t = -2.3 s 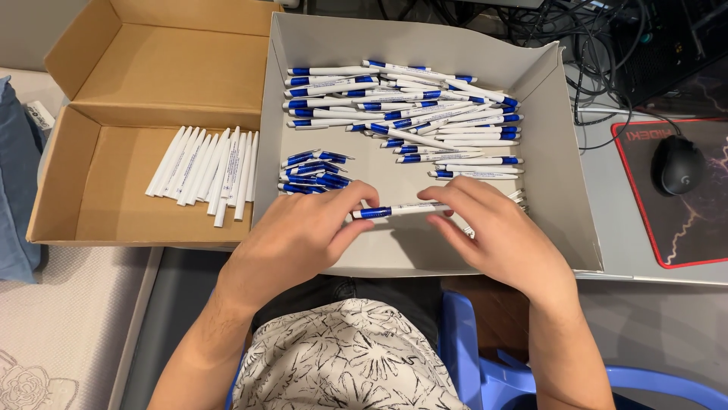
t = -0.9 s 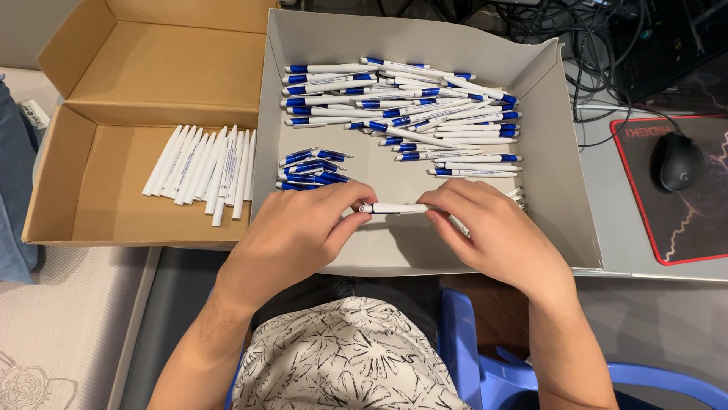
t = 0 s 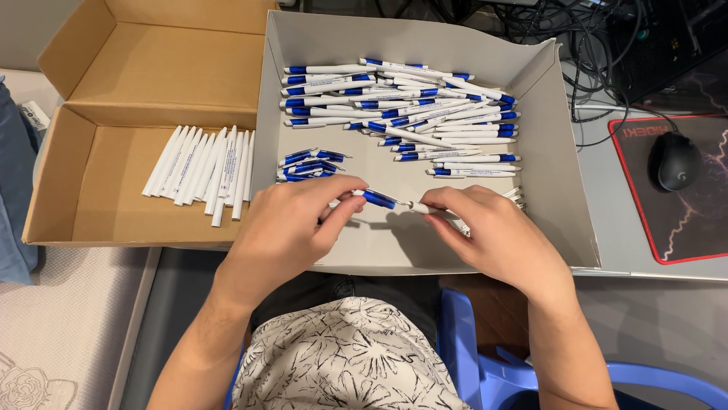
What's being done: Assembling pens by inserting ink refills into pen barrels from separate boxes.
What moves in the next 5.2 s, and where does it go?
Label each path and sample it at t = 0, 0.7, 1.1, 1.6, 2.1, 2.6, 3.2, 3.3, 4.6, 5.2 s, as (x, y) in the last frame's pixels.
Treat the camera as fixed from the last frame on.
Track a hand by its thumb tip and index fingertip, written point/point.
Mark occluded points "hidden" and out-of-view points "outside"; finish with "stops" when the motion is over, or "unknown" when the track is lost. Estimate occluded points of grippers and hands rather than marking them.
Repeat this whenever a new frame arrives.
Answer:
white pen barrel: (427, 210) (439, 193) (414, 198) (381, 206) (371, 215) (396, 217) (424, 219) (423, 213) (436, 177) (441, 182)
blue pen top with white clip: (377, 199) (314, 166) (316, 167) (320, 186) (286, 166) (288, 168) hidden hidden hidden hidden
left hand: (352, 199)/(365, 192) (291, 163)/(311, 141) (295, 168)/(314, 137) (291, 192)/(320, 170) (277, 170)/(293, 159) (271, 173)/(282, 163) (291, 179)/(293, 183) (284, 183)/(288, 186) (369, 216)/(376, 227) (368, 214)/(379, 216)
right hand: (436, 220)/(421, 205) (445, 211)/(419, 177) (396, 161)/(410, 192) (342, 180)/(316, 221) (329, 193)/(313, 237) (348, 200)/(333, 230) (419, 225)/(414, 223) (426, 220)/(416, 215) (439, 181)/(439, 171) (425, 191)/(416, 198)

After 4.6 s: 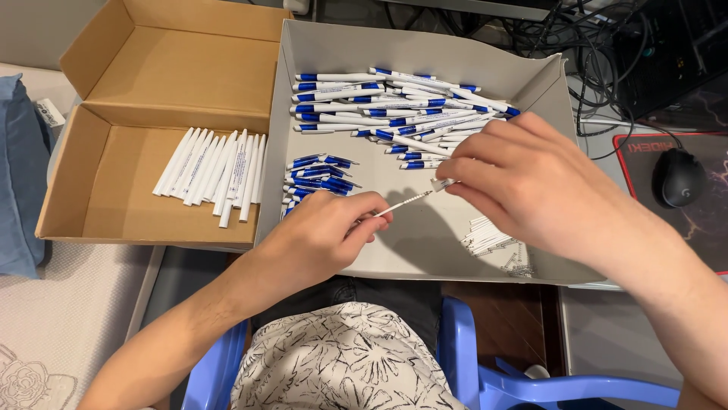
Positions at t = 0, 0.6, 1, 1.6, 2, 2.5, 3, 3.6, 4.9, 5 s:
white pen barrel: (444, 183) (448, 189) (451, 189) (492, 186) (518, 194) (512, 252) (477, 215) (474, 201) (384, 197) (304, 177)
thin white ink refill: (400, 204) (397, 208) (384, 212) (406, 201) (377, 188) (385, 193) (407, 211) (444, 213) (477, 212) (479, 212)
left hand: (377, 219)/(383, 230) (376, 218)/(386, 220) (383, 220)/(385, 211) (381, 213)/(381, 217) (349, 203)/(356, 212) (357, 207)/(359, 215) (390, 227)/(385, 224) (395, 223)/(388, 214) (344, 224)/(347, 214) (283, 196)/(282, 189)
right hand: (447, 187)/(447, 178) (432, 197)/(423, 203) (433, 199)/(422, 203) (457, 194)/(455, 197) (510, 202)/(505, 202) (522, 260)/(530, 259) (454, 229)/(438, 191) (483, 201)/(481, 205) (440, 194)/(441, 145) (480, 151)/(475, 120)

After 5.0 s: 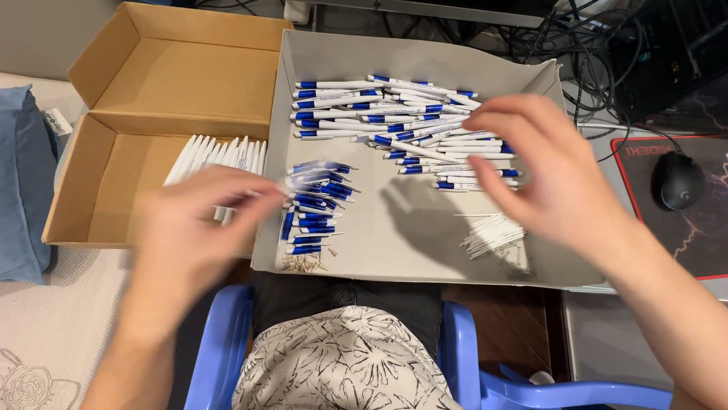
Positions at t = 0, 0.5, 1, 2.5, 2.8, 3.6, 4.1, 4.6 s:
white pen barrel: (301, 180) (206, 144) (226, 162) (237, 162) stops
white pen barrel: (422, 150) (422, 150) (422, 150) (414, 192) (412, 195) (419, 188) stops
blue pen top with white clip: (382, 140) (382, 140) (384, 140) (372, 194) (372, 194) (385, 190) (378, 185) (376, 186)
left hand: (281, 199)/(280, 192) (192, 181)/(193, 184) (208, 190)/(204, 190) (363, 205)/(369, 188) (361, 203)/(370, 189) (373, 188)/(371, 201) (369, 193)/(373, 182) (365, 195)/(368, 183)
right hand: (474, 154)/(469, 123) (461, 163)/(455, 150) (436, 155)/(439, 152) (436, 188)/(432, 193) (432, 197)/(423, 196) (439, 191)/(436, 197) (436, 193)/(433, 192) (439, 196)/(432, 186)

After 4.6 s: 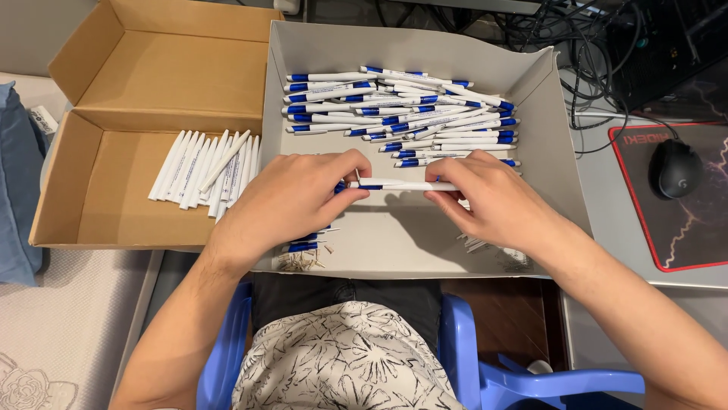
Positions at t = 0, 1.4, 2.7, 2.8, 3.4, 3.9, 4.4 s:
white pen barrel: (414, 186) (411, 187) (420, 194) (420, 195) (420, 197) (426, 192) (444, 182)
blue pen top with white clip: (367, 184) (375, 190) (378, 199) (379, 203) (381, 198) (382, 191) (370, 169)
left hand: (358, 193)/(361, 180) (358, 196)/(359, 191) (378, 229)/(380, 196) (371, 221)/(375, 197) (358, 199)/(362, 202) (356, 189)/(359, 199) (354, 180)/(364, 160)
right hand: (434, 192)/(426, 181) (432, 187)/(427, 189) (433, 195)/(419, 190) (433, 196)/(420, 191) (433, 199)/(423, 193) (438, 201)/(426, 188) (432, 196)/(442, 199)

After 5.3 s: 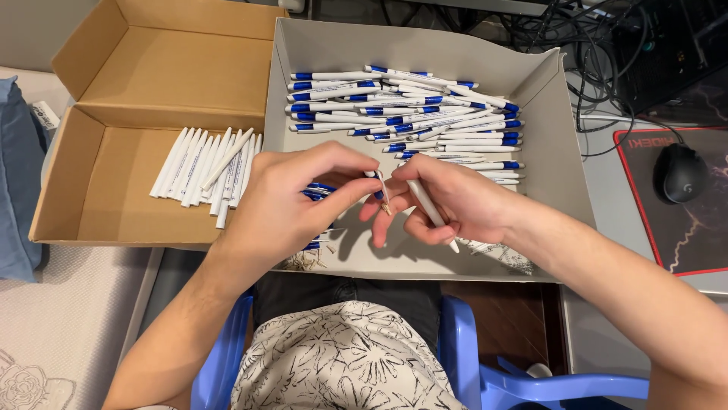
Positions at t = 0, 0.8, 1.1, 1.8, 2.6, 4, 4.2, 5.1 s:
white pen barrel: (430, 210) hidden hidden (459, 204) hidden (483, 181) (485, 178) (518, 237)
blue pen top with white clip: (379, 187) (322, 151) (304, 150) hidden hidden hidden hidden hidden
thin white ink refill: hidden hidden hidden hidden (401, 210) (405, 198) (407, 195) (400, 190)
left hand: (376, 188)/(374, 173) (323, 158)/(316, 138) (300, 157)/(318, 146) (296, 172)/(290, 179) (412, 228)/(420, 203) (387, 206)/(394, 208) (384, 204)/(391, 209) (374, 203)/(382, 199)
right hand: (396, 175)/(369, 222) (357, 200)/(343, 240) (323, 238)/(315, 273) (439, 202)/(452, 221) (449, 195)/(418, 189) (444, 188)/(448, 197) (452, 187)/(452, 188) (530, 236)/(512, 251)

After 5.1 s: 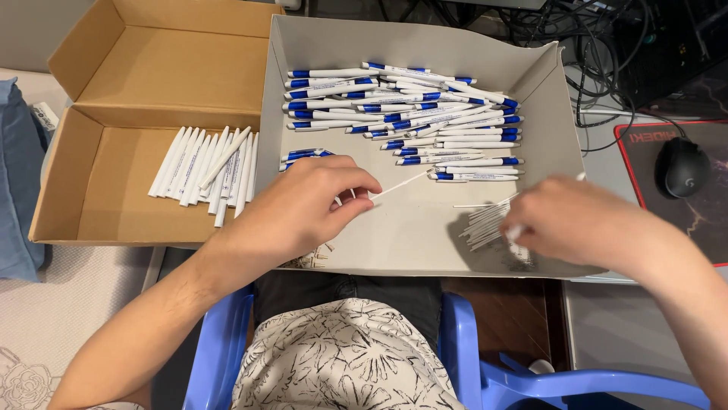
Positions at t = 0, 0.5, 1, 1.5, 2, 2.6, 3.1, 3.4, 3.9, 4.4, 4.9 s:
white pen barrel: (516, 233) (449, 213) (518, 178) (529, 183) (471, 194) (388, 162) (206, 147) (220, 158) stops
thin white ink refill: (396, 187) (408, 208) (472, 207) (481, 217) (477, 217) (477, 217) (477, 217) (477, 217) (477, 217) (477, 217) hidden
left hand: (370, 200)/(378, 196) (397, 214)/(395, 216) (376, 217)/(374, 211) (371, 224)/(369, 218) (387, 223)/(394, 195) (346, 183)/(357, 178) (193, 188)/(183, 191) (207, 196)/(201, 203) (214, 189)/(205, 186) (365, 193)/(354, 198) (368, 194)/(372, 190)
right hand: (529, 232)/(511, 248) (449, 209)/(433, 206) (507, 198)/(501, 203) (501, 218)/(512, 209) (463, 209)/(439, 177) (447, 185)/(445, 136) (464, 161)/(459, 157) (463, 172)/(467, 171) (462, 179)/(467, 167) (459, 187)/(465, 179) (439, 177)/(438, 174)

